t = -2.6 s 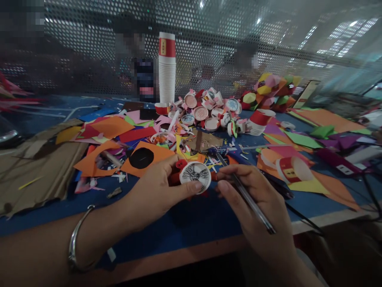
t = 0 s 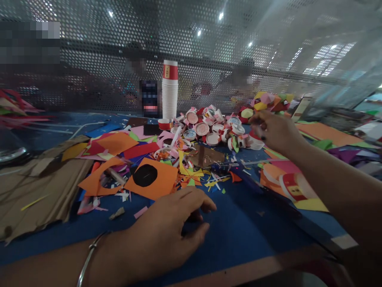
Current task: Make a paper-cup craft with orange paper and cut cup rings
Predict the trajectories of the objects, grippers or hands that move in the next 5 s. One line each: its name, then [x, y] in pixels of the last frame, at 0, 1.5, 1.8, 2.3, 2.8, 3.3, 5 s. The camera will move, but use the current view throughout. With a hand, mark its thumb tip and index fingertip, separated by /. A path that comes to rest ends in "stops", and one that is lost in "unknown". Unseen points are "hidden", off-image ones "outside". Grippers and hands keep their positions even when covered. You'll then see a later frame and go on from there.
red and white paper cup: [171, 73] [171, 73] [171, 73] [171, 73] [171, 73] [171, 71] [171, 91]
left hand: [203, 225]/[213, 215] [200, 235]/[205, 247] [191, 214]/[196, 226] [160, 170]/[160, 161] [159, 99]/[163, 88] [173, 69]/[169, 57] [161, 75]/[157, 83]
right hand: [247, 128]/[248, 120] [196, 212]/[193, 213] [195, 209]/[193, 214] [186, 207]/[190, 216] [184, 208]/[185, 214] [178, 211]/[182, 211] [181, 208]/[183, 209]

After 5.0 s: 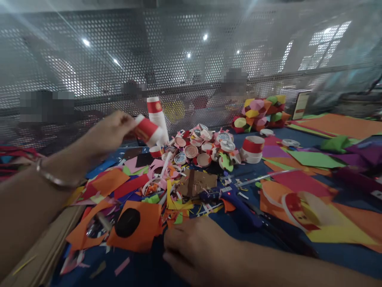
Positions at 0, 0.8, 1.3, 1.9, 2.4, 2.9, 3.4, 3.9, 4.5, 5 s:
red and white paper cup: [149, 131] [152, 213] [140, 198] [146, 203] [147, 205] [162, 218] [171, 229] [167, 230] [167, 224] [165, 225]
dark scissors: [285, 234] [285, 234] hidden hidden hidden [290, 254] [212, 282] outside stops
right hand: [167, 258]/[171, 259] [173, 222]/[178, 232] [231, 208]/[239, 215] [281, 224]/[283, 232] [288, 227]/[294, 236] [292, 249]/[275, 251] [192, 274]/[204, 247] [173, 282]/[178, 271] [172, 281]/[177, 270] [175, 280]/[180, 265]

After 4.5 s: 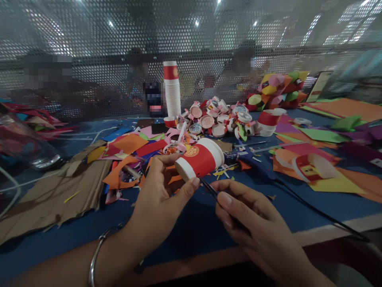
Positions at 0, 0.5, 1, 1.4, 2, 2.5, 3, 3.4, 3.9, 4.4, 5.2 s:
red and white paper cup: [200, 160] [200, 159] [202, 159] [200, 158] [202, 159] [208, 163] [212, 166] [213, 167] [212, 167] [213, 167] [216, 165]
dark scissors: [218, 198] [221, 199] [225, 199] [224, 198] [226, 197] [226, 194] [225, 193] stops
left hand: [200, 175]/[180, 159] [202, 178]/[180, 161] [203, 179]/[181, 164] [203, 177]/[181, 157] [203, 179]/[188, 160] [210, 184]/[187, 167] [209, 185]/[193, 168] [208, 184]/[195, 174] [208, 185]/[194, 173] [205, 189]/[193, 172] [207, 180]/[199, 171]
right hand: [213, 190]/[208, 193] [215, 189]/[209, 192] [218, 187]/[213, 195] [218, 185]/[214, 197] [217, 185]/[214, 197] [215, 188]/[216, 197] [219, 185]/[217, 201] [217, 185]/[216, 203] [217, 186]/[215, 205] [219, 189]/[217, 209] [219, 191]/[218, 210]

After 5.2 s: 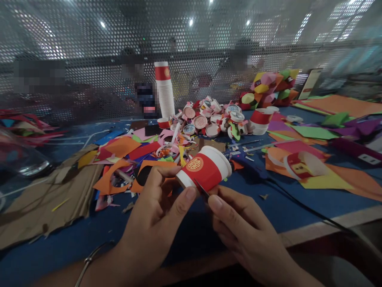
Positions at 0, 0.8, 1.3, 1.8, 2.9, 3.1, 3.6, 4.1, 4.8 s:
left hand: [196, 185]/[188, 175] [196, 191]/[186, 173] [199, 185]/[186, 170] [197, 188]/[186, 175] [198, 182]/[189, 171] [197, 190]/[190, 168] [194, 196]/[189, 171] [196, 195]/[187, 171] [202, 192]/[193, 170]
right hand: [207, 196]/[207, 215] [209, 194]/[213, 213] [209, 193]/[213, 213] [209, 194]/[214, 218] [209, 193]/[209, 217] [209, 195]/[210, 218] [208, 196]/[210, 220] [209, 195]/[210, 218] [213, 192]/[213, 213]

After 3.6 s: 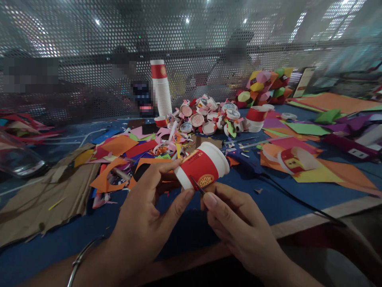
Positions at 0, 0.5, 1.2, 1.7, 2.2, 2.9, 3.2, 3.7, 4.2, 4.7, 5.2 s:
red and white paper cup: [202, 168] [202, 169] [203, 169] [190, 157] [193, 160] [195, 162] [199, 164] [202, 168] stops
left hand: [190, 190]/[185, 166] [192, 189]/[183, 166] [198, 186]/[189, 166] [182, 168]/[174, 151] [187, 177]/[175, 151] [187, 174]/[176, 151] [190, 182]/[181, 158] [194, 190]/[185, 169] [193, 189]/[187, 166] [197, 185]/[185, 169] [194, 188]/[184, 169]
right hand: [203, 190]/[206, 213] [204, 188]/[206, 211] [208, 185]/[208, 206] [203, 185]/[204, 209] [202, 188]/[203, 210] [204, 187]/[202, 209] [205, 187]/[201, 206] [205, 189]/[206, 209] [204, 189]/[208, 211] [206, 188]/[202, 205] [205, 188]/[206, 208]

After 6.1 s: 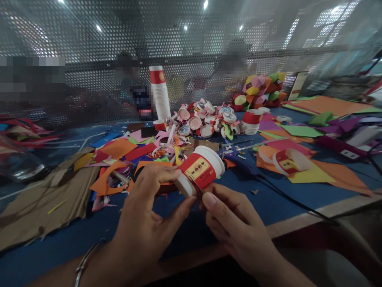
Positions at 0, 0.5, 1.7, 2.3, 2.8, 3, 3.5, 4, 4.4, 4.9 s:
left hand: [191, 197]/[183, 179] [189, 180]/[184, 172] [186, 194]/[181, 172] [184, 189]/[174, 166] [182, 192]/[178, 167] [185, 200]/[183, 176] [193, 186]/[184, 174] [191, 188]/[181, 174] [192, 193]/[183, 178] [187, 196]/[177, 177]

